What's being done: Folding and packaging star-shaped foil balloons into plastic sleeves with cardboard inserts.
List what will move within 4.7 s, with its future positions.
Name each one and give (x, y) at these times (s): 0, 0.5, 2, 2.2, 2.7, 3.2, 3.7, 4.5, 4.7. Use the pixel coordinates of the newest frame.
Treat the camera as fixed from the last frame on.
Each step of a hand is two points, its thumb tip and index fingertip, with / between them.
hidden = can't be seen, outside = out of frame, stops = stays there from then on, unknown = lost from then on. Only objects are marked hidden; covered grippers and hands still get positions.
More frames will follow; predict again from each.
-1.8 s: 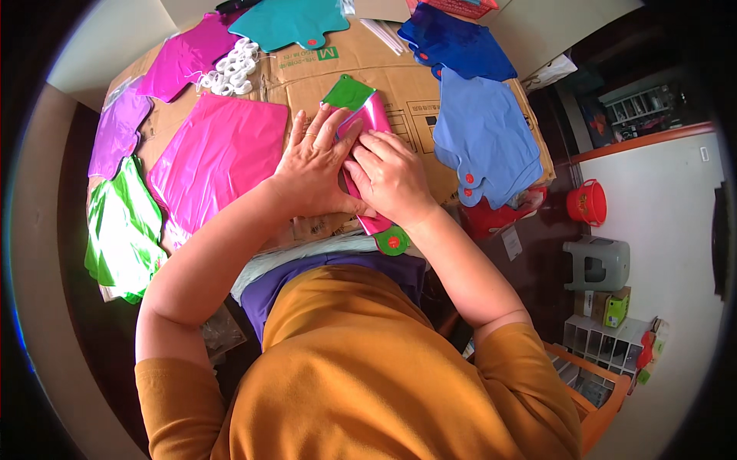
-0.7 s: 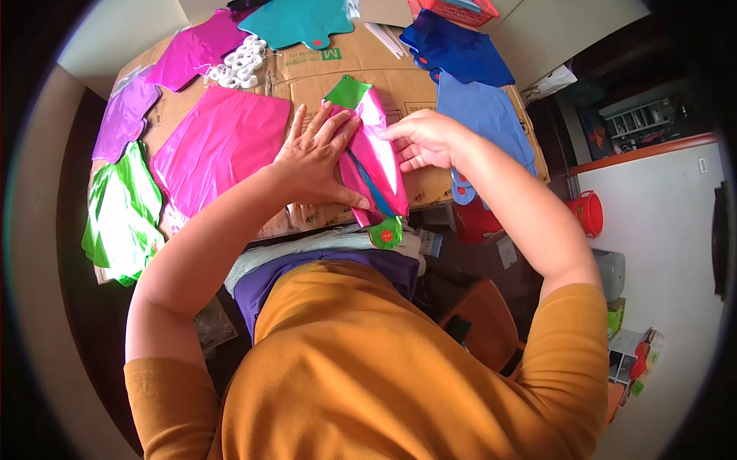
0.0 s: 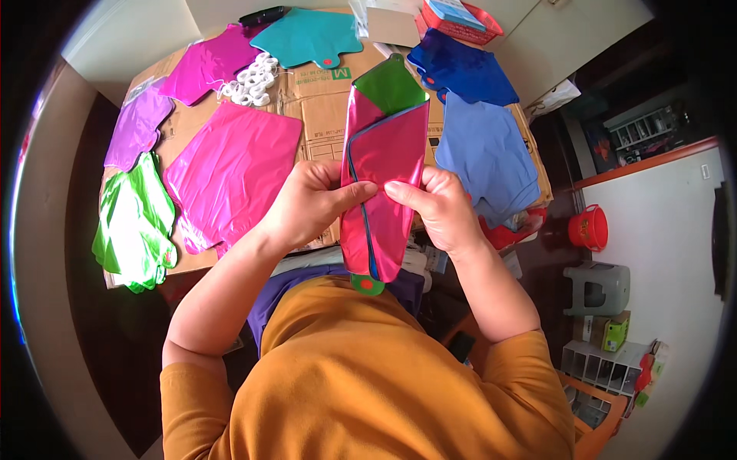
folded bundle of foil balloons, pink outside: (382, 172) (425, 266) (367, 232) (373, 256) (376, 204) (366, 195) (434, 112) (476, 116) (501, 106)
cardboard insert with blue barcode flap: hidden hidden hidden hidden hidden hidden (398, 14) (398, 7) outside
left hand: (372, 187)/(380, 182) (370, 223)/(399, 214) (338, 207)/(340, 221) (333, 220)/(356, 222) (331, 207)/(353, 193) (331, 198)/(337, 190) (356, 82)/(352, 78) (372, 14)/(369, 14) outside
right hand: (392, 190)/(382, 184) (438, 194)/(443, 207) (399, 215)/(391, 232) (411, 239)/(385, 222) (387, 214)/(382, 202) (377, 219)/(368, 222) (439, 133)/(432, 133) (480, 130)/(471, 120) (501, 121)/(490, 109)

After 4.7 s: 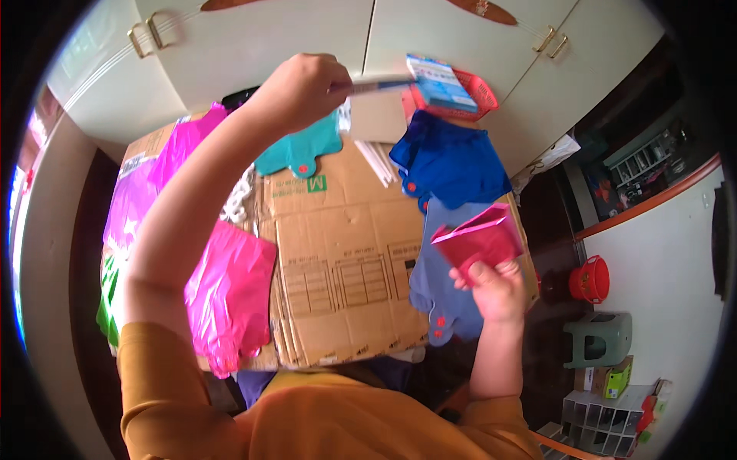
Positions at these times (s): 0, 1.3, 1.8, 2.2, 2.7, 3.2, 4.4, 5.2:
folded bundle of foil balloons, pink outside: (478, 242) (370, 356) (380, 329) (425, 290) (460, 199) (322, 341) (308, 352) (321, 354)
cardboard insert with blue barcode flap: (374, 85) (317, 366) (325, 354) (295, 351) (294, 350) (304, 332) (308, 355) (308, 363)
plain brown cardboard insert: hidden hidden hidden (396, 301) (406, 191) (411, 194) stops
left hand: (341, 89)/(342, 86) (289, 384)/(301, 371) (293, 369)/(303, 363) (273, 352)/(275, 349) (291, 367)/(291, 363) (314, 373)/(318, 364) (304, 364)/(311, 361) (311, 368)/(314, 356)
right hand: (474, 264)/(466, 243) (376, 376)/(370, 357) (390, 349)/(381, 337) (433, 315)/(426, 306) (460, 227)/(465, 220) (331, 353)/(326, 343) (316, 370)/(289, 334) (321, 359)/(295, 325)

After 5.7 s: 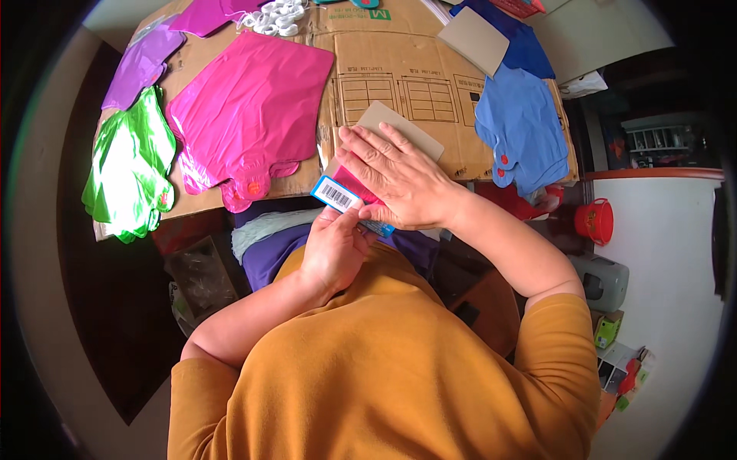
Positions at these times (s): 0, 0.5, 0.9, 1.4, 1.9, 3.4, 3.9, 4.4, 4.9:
folded bundle of foil balloons, pink outside: (359, 184) (355, 195) (370, 181) (376, 186) (383, 222) (363, 188) (365, 185) (344, 124) (342, 109)
cardboard insert with blue barcode flap: (382, 155) (382, 159) (377, 164) (384, 165) (402, 207) (371, 167) (368, 166) (353, 105) (354, 90)
stack of brown cardboard inserts: outside outside outside outside outside outside outside outside (460, 5)
small white ribbon coil: hidden hidden (302, 32) (416, 139) (456, 199) hidden hidden hidden hidden
left hand: (356, 200)/(363, 192) (358, 206)/(367, 199) (358, 202)/(367, 194) (361, 209)/(372, 197) (363, 234)/(376, 224) (355, 209)/(366, 197) (353, 205)/(361, 200) (331, 144)/(343, 151) (331, 127)/(339, 129)
right hand: (360, 216)/(342, 149) (363, 221)/(332, 166) (301, 34)/(300, 28) (422, 131)/(423, 136) (463, 195)/(464, 193) (370, 191)/(369, 183) (370, 162)/(375, 138) outside outside

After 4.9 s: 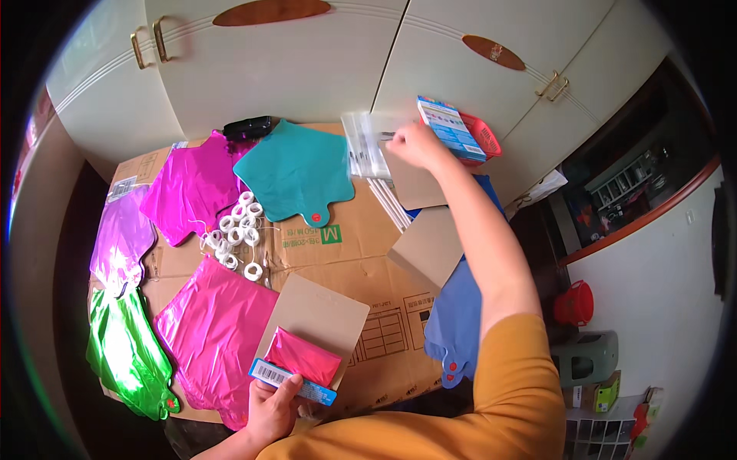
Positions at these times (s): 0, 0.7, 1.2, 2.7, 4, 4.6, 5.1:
folded bundle of foil balloons, pink outside: (303, 358) (295, 351) (269, 404) (349, 438) (373, 423) (382, 417) (378, 423)
cardboard insert with blue barcode flap: (311, 337) (304, 328) (275, 375) (341, 426) (354, 413) (372, 409) (373, 413)
clear plastic sleeve: (368, 145) (382, 130) (353, 227) (333, 356) (348, 363) (344, 372) (352, 379)
left hand: (296, 375)/(302, 376) (287, 368)/(293, 369) (268, 420)/(266, 414) (318, 425)/(326, 427) (317, 369)/(322, 364) (322, 385)/(330, 380) (327, 391)/(341, 387)
right hand: (385, 151)/(396, 146) (391, 112)/(399, 115) (361, 152)/(372, 157) (361, 446)/(355, 439) (391, 426)/(384, 421) (397, 423)/(393, 415) (390, 430)/(387, 427)

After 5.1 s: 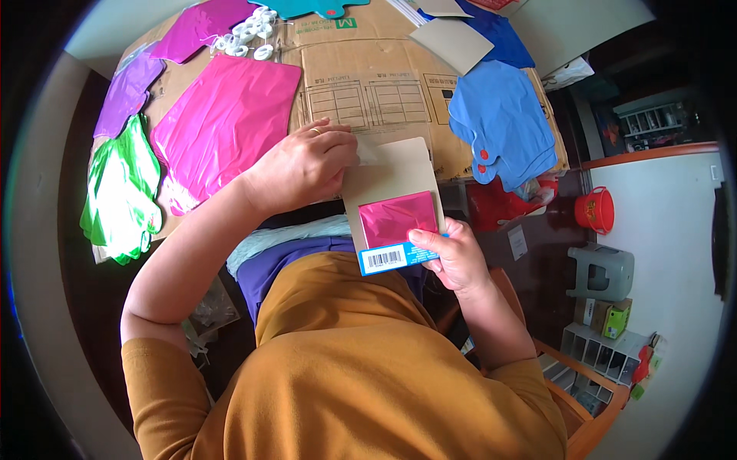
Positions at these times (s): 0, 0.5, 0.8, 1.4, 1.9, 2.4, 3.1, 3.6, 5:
folded bundle of foil balloons, pink outside: (398, 220) (380, 201) (384, 202) (379, 192) (368, 184) (363, 173) (346, 168) (353, 181) (351, 172)
cardboard insert with blue barcode flap: (393, 204) (372, 186) (376, 187) (369, 179) (360, 172) (350, 160) (333, 159) (343, 163) (348, 156)
clear plastic sleeve: (366, 149) (361, 153) (362, 152) (362, 148) (351, 148) (345, 143) (327, 146) (336, 150) (348, 156)
left hand: (336, 167)/(352, 155) (337, 198)/(349, 182) (357, 182)/(363, 176) (332, 200)/(346, 186) (351, 204)/(360, 202) (327, 206)/(360, 200) (362, 213)/(374, 200) (333, 218)/(345, 219) (320, 212)/(335, 213)
right hand: (414, 229)/(411, 228) (393, 211)/(392, 197) (391, 216)/(388, 204) (389, 204)/(384, 198) (403, 214)/(429, 188) (403, 201)/(392, 191) (382, 206)/(375, 186) (392, 207)/(391, 190) (378, 209)/(371, 210)

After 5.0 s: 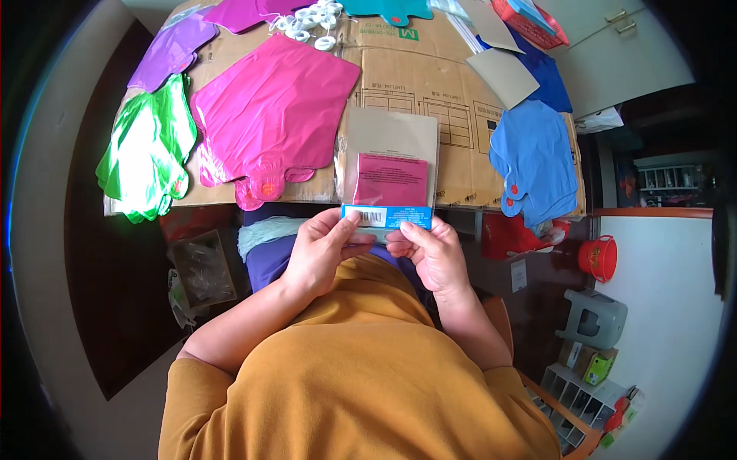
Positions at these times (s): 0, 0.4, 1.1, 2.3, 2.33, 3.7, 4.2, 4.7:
folded bundle of foil balloons, pink outside: (390, 181) (394, 184) (391, 182) (403, 178) (404, 177) (414, 142) (400, 138) (400, 139)
cardboard insert with blue barcode flap: (390, 164) (392, 168) (388, 165) (401, 163) (402, 163) (404, 127) (398, 126) (396, 127)
clear plastic sleeve: (390, 164) (392, 170) (388, 170) (400, 169) (401, 168) (403, 130) stops
left hand: (353, 213)/(367, 216) (355, 216)/(367, 220) (340, 193)/(333, 179) (392, 148)/(399, 137) (391, 151)/(399, 141) (404, 191)/(439, 142) (398, 196)/(427, 157) (400, 179)/(407, 162)
right hand: (409, 221)/(401, 220) (407, 219)/(398, 221) (406, 225)/(402, 219) (415, 218)/(409, 217) (415, 218)/(409, 217) (424, 185)/(426, 201) (476, 44)/(474, 45) (491, 54)/(495, 56)

